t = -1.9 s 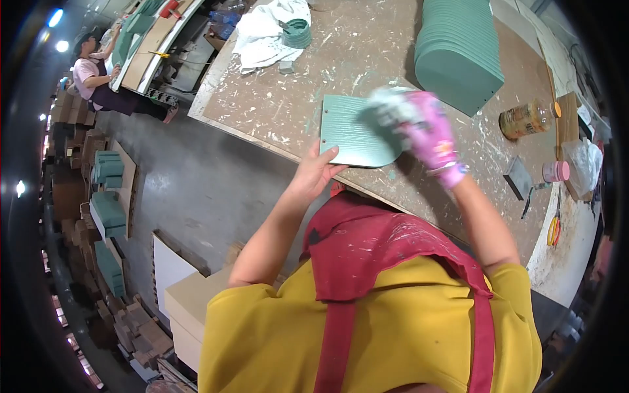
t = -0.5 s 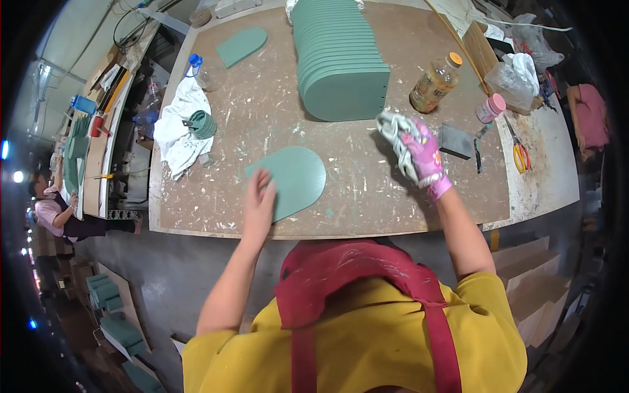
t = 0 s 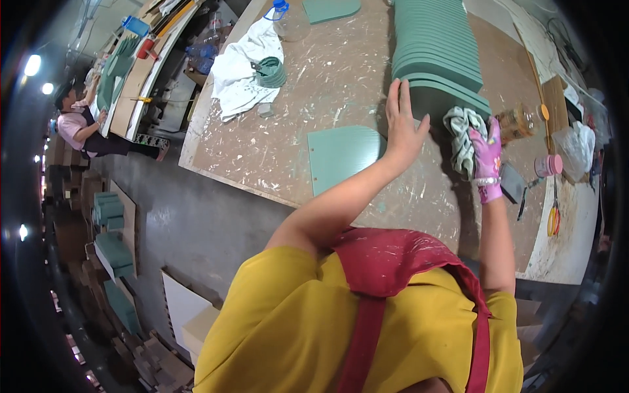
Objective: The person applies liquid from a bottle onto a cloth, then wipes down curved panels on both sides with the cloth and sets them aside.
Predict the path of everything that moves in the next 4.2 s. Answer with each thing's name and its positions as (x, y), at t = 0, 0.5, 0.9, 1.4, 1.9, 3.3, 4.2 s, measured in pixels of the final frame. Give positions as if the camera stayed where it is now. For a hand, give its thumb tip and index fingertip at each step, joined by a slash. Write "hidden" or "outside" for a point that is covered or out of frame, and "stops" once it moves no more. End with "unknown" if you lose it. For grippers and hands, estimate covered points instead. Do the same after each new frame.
green arched panel: (343, 157) (349, 161) (349, 160) (339, 150) (331, 144) stops
green arched panel: (442, 106) (435, 102) (435, 101) (434, 102) (447, 131) (419, 171) (419, 169)
stained white wiping cloth: (461, 138) (464, 129) (465, 128) (459, 132) (469, 181) (424, 131) (414, 128)
left hand: (424, 117)/(401, 81) (327, 140)/(323, 130) (286, 177)/(280, 188) (354, 186)/(358, 154) (427, 149)/(426, 145) (420, 213)/(434, 193) (423, 213)/(434, 192)
right hand: (471, 127)/(486, 115) (472, 113)/(480, 101) (471, 111)/(479, 99) (467, 117)/(476, 105) (485, 162)/(474, 149) (427, 144)/(422, 134) (416, 139)/(418, 130)

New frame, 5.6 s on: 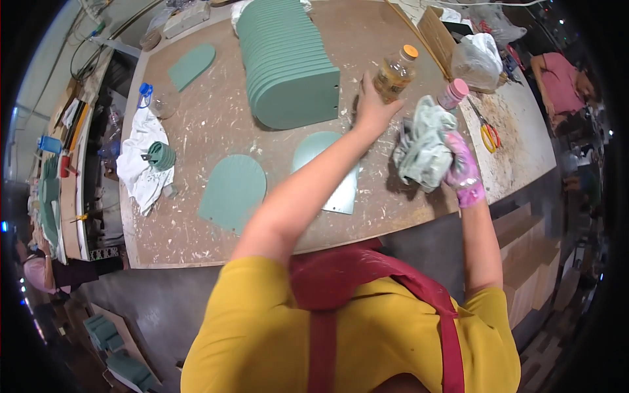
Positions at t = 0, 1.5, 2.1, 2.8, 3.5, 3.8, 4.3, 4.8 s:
stained white wiping cloth: (425, 144) (405, 157) (441, 112) (356, 162) (357, 184) (371, 163) (357, 160) (308, 162)
plastic bottle with orange cap: (394, 76) (360, 151) (412, 80) (401, 79) stops
left hand: (403, 104)/(370, 73) (347, 166)/(358, 137) (401, 102)/(391, 71) (333, 175)/(336, 152) unknown
right hand: (447, 135)/(437, 121) (426, 148)/(411, 126) (469, 111)/(454, 97) (359, 182)/(353, 171) (360, 199)/(354, 187) (374, 159)/(374, 142) (364, 175)/(360, 160) (326, 175)/(317, 161)

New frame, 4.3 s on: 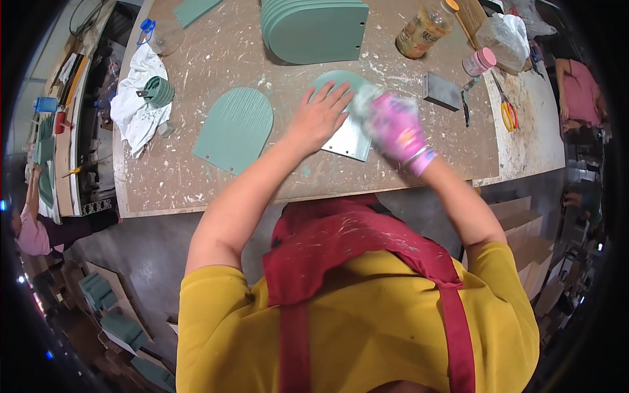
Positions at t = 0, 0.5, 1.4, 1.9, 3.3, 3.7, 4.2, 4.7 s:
green arched panel: (340, 116) (331, 117) (337, 117) (331, 116) (337, 121) (339, 124) (341, 113) (324, 113)
stained white wiping cloth: (369, 106) (314, 104) (307, 106) (337, 73) (353, 92) (348, 106) (401, 123) (349, 116)
left hand: (344, 117)/(350, 94) (370, 166)/(370, 136) (378, 176)/(370, 133) (366, 162)/(363, 129) (308, 138)/(308, 130) (305, 141)/(305, 133) (296, 138)/(298, 125) (292, 138)/(291, 129)
right hand: (375, 123)/(371, 106) (333, 119)/(324, 103) (312, 120)/(304, 106) (342, 74)/(339, 67) (347, 89)/(345, 86) (360, 121)/(359, 107) (402, 103)/(405, 92) (353, 124)/(356, 109)

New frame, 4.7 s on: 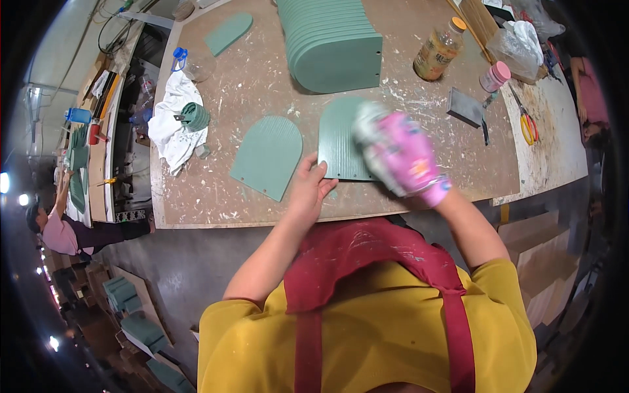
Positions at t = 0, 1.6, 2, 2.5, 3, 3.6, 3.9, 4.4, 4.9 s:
green arched panel: (351, 140) (342, 154) (343, 150) (342, 150) (340, 148) (347, 153) stops
stained white wiping cloth: (374, 142) (402, 176) (391, 165) (377, 180) (381, 164) (406, 167) (378, 171) (384, 166) (387, 178)
left hand: (322, 162)/(322, 154) (326, 166)/(322, 153) (327, 167)/(322, 154) (324, 166)/(318, 154) (324, 164)/(316, 154) (320, 182)/(313, 181) (355, 146)/(359, 124) (360, 144)/(364, 122) (363, 145)/(364, 123)
right hand: (378, 150)/(381, 135) (395, 169)/(392, 158) (379, 160)/(377, 146) (356, 185)/(355, 174) (366, 182)/(366, 169) (394, 147)/(396, 136) (361, 189)/(363, 178) (380, 186)/(378, 176) (380, 192)/(377, 187)

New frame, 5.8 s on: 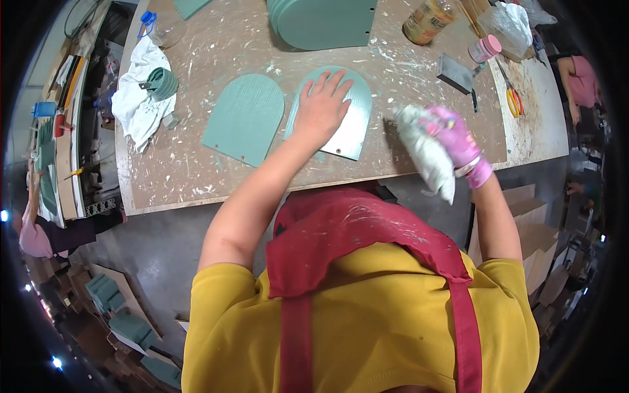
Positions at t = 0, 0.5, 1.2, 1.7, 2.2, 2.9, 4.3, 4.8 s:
green arched panel: (331, 113) (349, 112) (349, 112) (349, 112) (349, 112) (346, 113) (334, 118) (335, 115)
stained white wiping cloth: (426, 150) (443, 136) (477, 95) (457, 97) (465, 88) (413, 112) (374, 115) (370, 142)
plastic bottle with orange cap: (430, 20) (430, 20) (444, 66) (405, 49) (428, 35) (426, 22) stops
left hand: (347, 102)/(348, 80) (436, 114)/(430, 101) (425, 80)/(431, 41) (384, 57)/(415, 37) (417, 55)/(412, 20) (350, 90)/(355, 66) (357, 92)/(358, 69) (358, 92)/(358, 69)
right hand: (421, 122)/(417, 117) (458, 126)/(439, 113) (494, 91)/(478, 74) (468, 91)/(455, 70) (480, 87)/(467, 69) (418, 109)/(410, 86) (370, 131)/(367, 120) (365, 145)/(368, 135)

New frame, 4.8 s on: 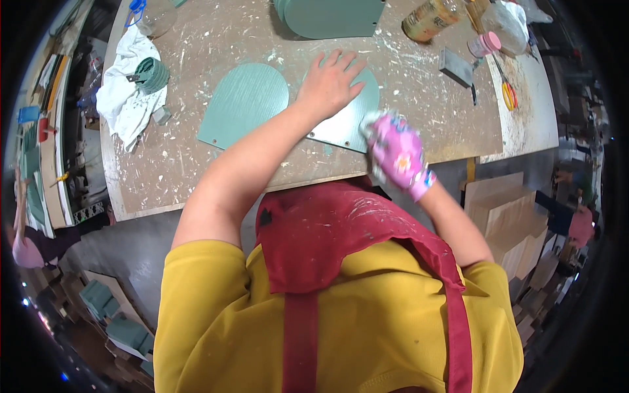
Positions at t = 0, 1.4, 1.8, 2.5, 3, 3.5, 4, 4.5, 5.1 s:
green arched panel: (342, 108) (340, 103) (343, 104) (341, 103) (331, 103) (341, 102) (333, 116) (333, 113) (344, 108)
stained white wiping cloth: (376, 136) (375, 142) (375, 130) (395, 179) (373, 92) (300, 111) (327, 85) (306, 105) (381, 107)
left hand: (361, 84)/(361, 60) (359, 84)/(362, 62) (361, 84)/(363, 62) (362, 84)/(361, 60) (393, 146)/(392, 112) (400, 149)/(388, 113) (403, 140)/(393, 106) (404, 130)/(384, 96) (314, 126)/(296, 112)
right hand: (372, 138)/(373, 128) (369, 144)/(369, 133) (373, 131)/(374, 119) (393, 163)/(391, 157) (382, 91)/(369, 77) (310, 128)/(299, 127) (321, 85)/(304, 81) (309, 99)/(301, 99) (376, 95)/(374, 84)

